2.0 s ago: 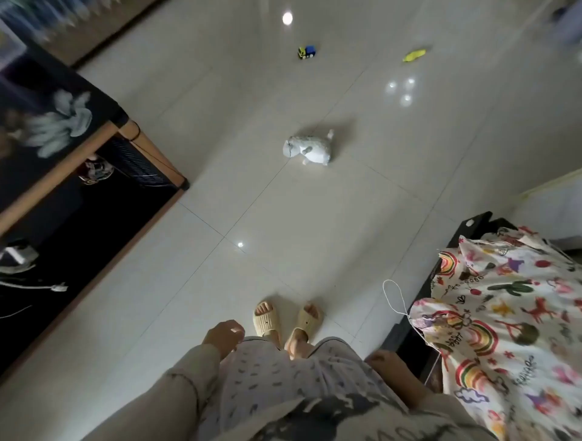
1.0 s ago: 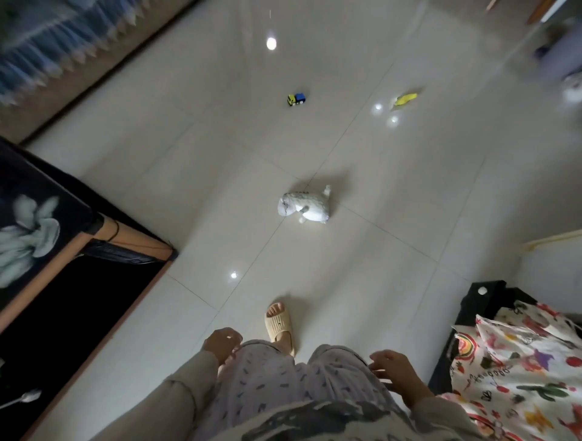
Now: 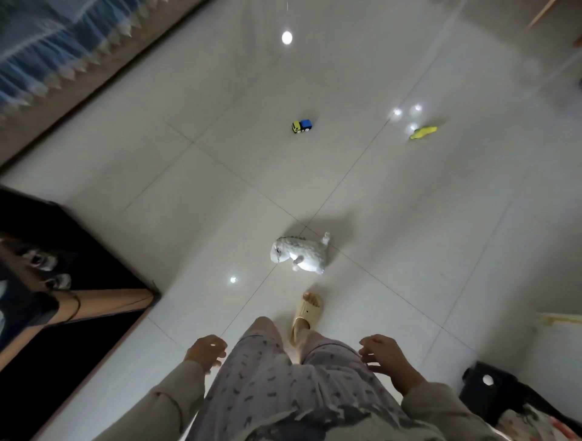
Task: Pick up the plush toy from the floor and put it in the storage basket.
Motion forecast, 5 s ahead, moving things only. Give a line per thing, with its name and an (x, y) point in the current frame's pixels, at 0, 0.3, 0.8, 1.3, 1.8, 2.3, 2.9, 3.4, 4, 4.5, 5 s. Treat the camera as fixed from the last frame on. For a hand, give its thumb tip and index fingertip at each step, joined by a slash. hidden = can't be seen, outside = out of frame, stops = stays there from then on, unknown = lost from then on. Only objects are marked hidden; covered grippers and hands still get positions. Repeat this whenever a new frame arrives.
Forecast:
grey-green plush dinosaur: (302, 252) (302, 252) (302, 252) (302, 252) (303, 253) (333, 250) (342, 262) (350, 183) (387, 61) (414, 14) outside
left hand: (219, 349)/(224, 353) (244, 302)/(249, 304) (261, 253)/(262, 257) (282, 241)/(274, 240) (278, 246)/(275, 245) (287, 236)/(287, 231) (280, 257)/(277, 249) (287, 177)/(289, 173) (338, 35)/(338, 34) (367, 1)/(368, 2) outside
right hand: (364, 345)/(360, 349) (351, 331)/(348, 334) (336, 273)/(334, 274) (322, 254)/(328, 255) (323, 257)/(324, 260) (372, 262)/(370, 265) (402, 267)/(393, 269) (407, 188)/(398, 191) (436, 77)/(427, 85) (459, 16)/(451, 29) outside

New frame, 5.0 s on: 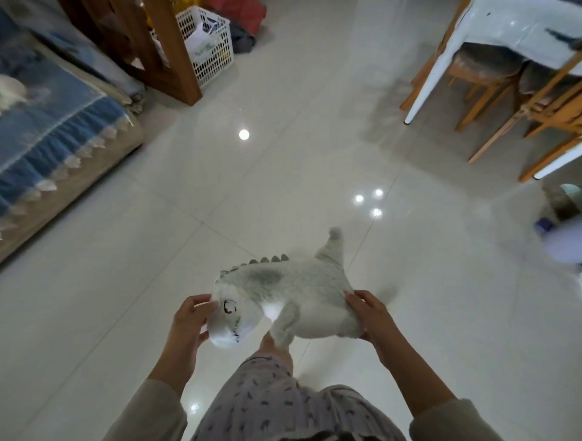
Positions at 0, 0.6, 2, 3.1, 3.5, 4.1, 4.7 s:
grey-green plush dinosaur: (287, 296) (311, 137) outside outside outside outside (191, 43)
left hand: (216, 304)/(219, 300) (258, 136)/(260, 131) outside outside outside outside/(181, 3) (177, 52)/(176, 54)
right hand: (346, 292)/(341, 295) (361, 144)/(355, 148) outside outside outside outside (205, 35)/(204, 39)

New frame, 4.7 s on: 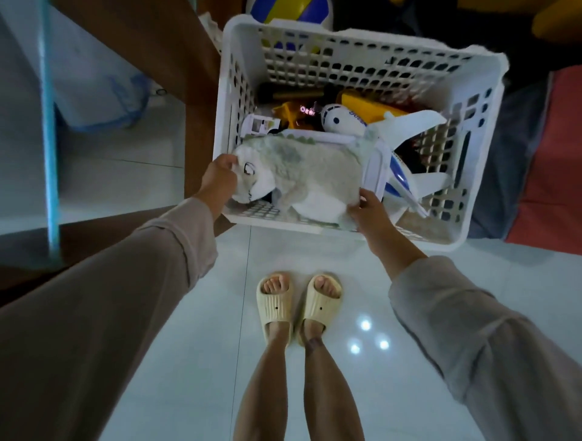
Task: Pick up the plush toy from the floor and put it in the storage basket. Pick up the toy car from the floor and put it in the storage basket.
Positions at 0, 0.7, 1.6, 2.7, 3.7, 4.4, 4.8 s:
grey-green plush dinosaur: (302, 175) (287, 173) (287, 173) (287, 173) hidden hidden hidden
left hand: (224, 176)/(237, 161) outside unknown
right hand: (350, 208)/(352, 193) outside outside outside outside outside outside

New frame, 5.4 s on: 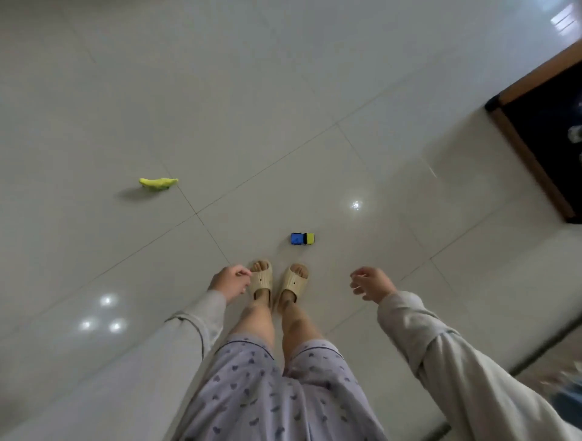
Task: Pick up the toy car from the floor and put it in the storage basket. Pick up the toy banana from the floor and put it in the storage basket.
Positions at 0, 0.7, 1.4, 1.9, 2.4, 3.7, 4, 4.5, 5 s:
blue and yellow toy truck: (303, 238) (303, 238) (302, 240) (318, 254) (333, 287) (161, 125) (124, 88) (128, 103) (170, 148)
left hand: (248, 280)/(254, 279) (263, 234)/(266, 235) (245, 230)/(249, 232) (226, 276)/(234, 278) (183, 361)/(191, 359) (22, 209)/(29, 208) (43, 229)/(50, 226) (64, 158)/(79, 163) (144, 178)/(145, 174)
right hand: (356, 280)/(349, 279) (311, 246)/(317, 232) (298, 249)/(304, 249) (313, 266)/(324, 266) (331, 307)/(341, 307) (166, 135)/(170, 137) (125, 95)/(135, 100) (123, 107)/(140, 111) (168, 151)/(179, 152)

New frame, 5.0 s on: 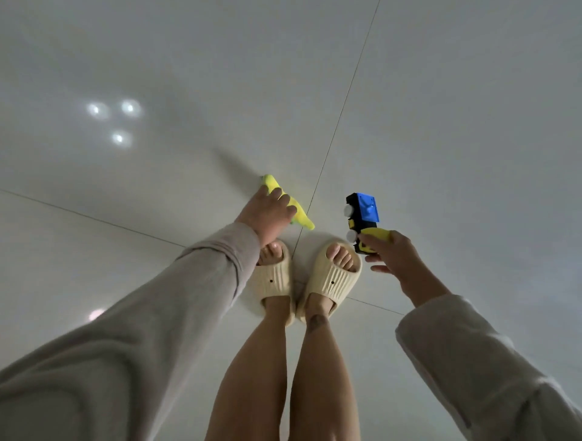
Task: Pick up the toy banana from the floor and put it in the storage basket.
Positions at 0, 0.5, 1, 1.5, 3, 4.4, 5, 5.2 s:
blue and yellow toy truck: (366, 222) (376, 228) hidden hidden hidden outside outside outside
yellow-green toy banana: (288, 203) (293, 209) (130, 354) hidden outside outside outside outside
left hand: (277, 219)/(285, 204) (282, 224)/(275, 212) outside unknown

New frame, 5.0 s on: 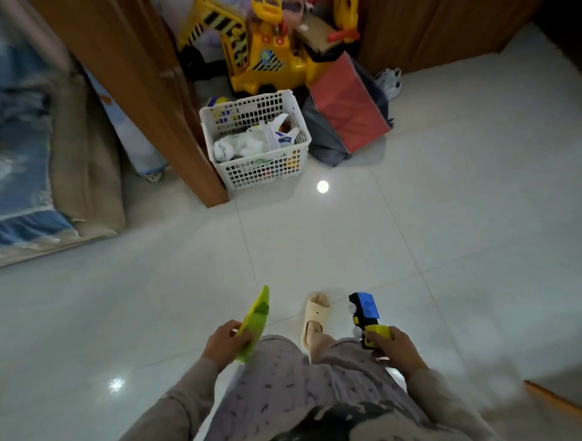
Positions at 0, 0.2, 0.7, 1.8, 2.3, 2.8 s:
blue and yellow toy truck: (367, 319) (360, 260) (335, 179) (298, 84) (274, 129) (274, 142)
yellow-green toy banana: (255, 323) (247, 290) (230, 201) (240, 117) (249, 137) (249, 150)
left hand: (254, 333)/(249, 334) (246, 299)/(244, 303) (231, 199)/(228, 213) (242, 116)/(238, 125) (246, 138)/(243, 144) (241, 152)/(242, 151)
right hand: (364, 334)/(368, 340) (358, 273)/(361, 275) (335, 190)/(336, 193) (298, 89)/(304, 90) (275, 133)/(278, 134) (271, 148)/(281, 149)

